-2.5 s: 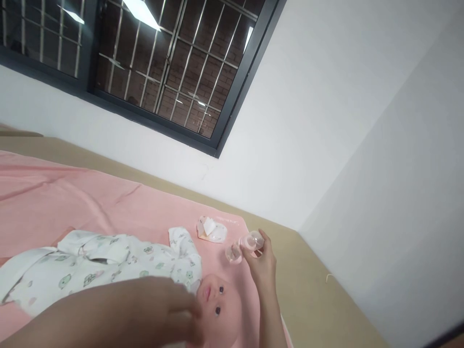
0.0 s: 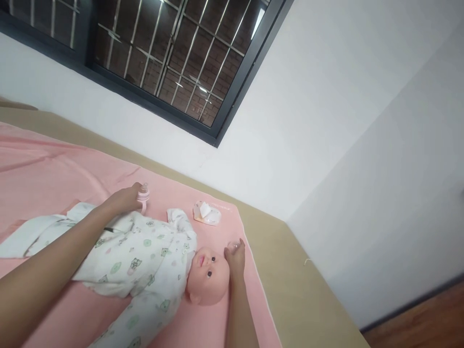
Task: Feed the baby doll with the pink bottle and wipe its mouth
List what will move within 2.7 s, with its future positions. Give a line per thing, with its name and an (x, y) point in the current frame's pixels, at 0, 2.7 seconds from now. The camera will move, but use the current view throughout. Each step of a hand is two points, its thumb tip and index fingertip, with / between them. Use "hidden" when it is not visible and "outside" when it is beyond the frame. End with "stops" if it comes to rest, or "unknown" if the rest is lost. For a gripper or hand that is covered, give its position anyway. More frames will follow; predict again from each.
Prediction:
left hand: (138, 206)/(142, 192) (195, 200)/(197, 197)
right hand: (229, 250)/(241, 239) (174, 229)/(182, 241)

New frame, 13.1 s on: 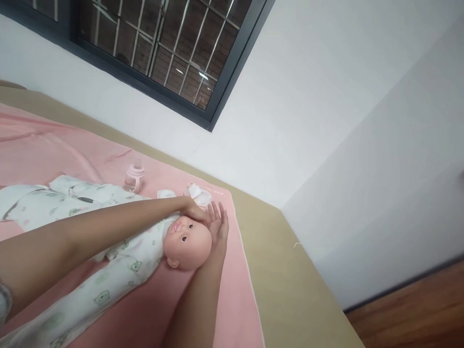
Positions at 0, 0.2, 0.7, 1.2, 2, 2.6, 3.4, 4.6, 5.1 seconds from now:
baby doll in white pajamas: (120, 220) (119, 219) (100, 205) stops
white wipe: (195, 191) (195, 191) (195, 192) (195, 192) (202, 205) (183, 204) (174, 225) (184, 216) (182, 221)
left hand: (210, 228)/(208, 231) (209, 235)/(206, 239) (202, 188)/(199, 188) (198, 188)/(196, 189) (211, 210)/(202, 206) (193, 213)/(191, 203) (174, 232)/(181, 224) (180, 220)/(187, 216) (183, 223)/(188, 216)
right hand: (223, 209)/(218, 203) (230, 212)/(225, 205) (226, 213)/(222, 208) (227, 213)/(223, 208) (213, 212)/(204, 212) (224, 211)/(221, 204) (225, 212)/(220, 205) (217, 209)/(212, 205) (217, 211)/(213, 207)

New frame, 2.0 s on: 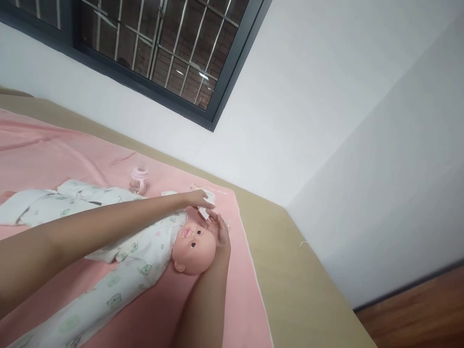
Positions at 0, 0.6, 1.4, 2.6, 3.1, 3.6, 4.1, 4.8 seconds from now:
white wipe: (206, 206) (187, 205) (180, 226) (188, 216) (187, 222) (187, 225) (188, 223) (177, 223)
left hand: (216, 211)/(206, 206) (197, 214)/(195, 204) (179, 234)/(186, 225) (185, 222)/(192, 216) (188, 224)/(193, 217) (187, 228)/(193, 222) (188, 225)/(195, 218) (181, 227)/(185, 215)
right hand: (217, 213)/(208, 212) (229, 211)/(225, 204) (230, 212)/(224, 205) (221, 209)/(216, 205) stops

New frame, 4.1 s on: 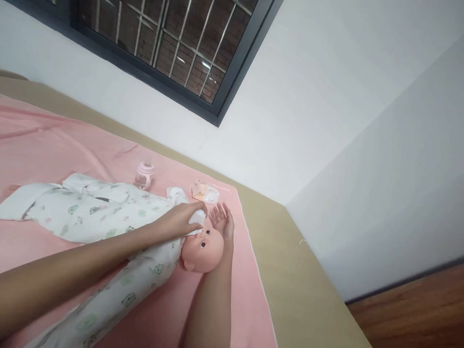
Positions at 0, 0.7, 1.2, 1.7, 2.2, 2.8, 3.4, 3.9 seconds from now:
white wipe: (196, 221) (186, 222) (187, 225) (186, 228) (189, 222) (191, 221) (194, 220) (195, 222)
left hand: (198, 225)/(204, 218) (192, 227)/(195, 215) (193, 229)/(195, 217) (189, 231)/(193, 220) (190, 221)/(193, 214) (193, 223)/(195, 216) (197, 223)/(198, 215) (195, 225)/(198, 219)

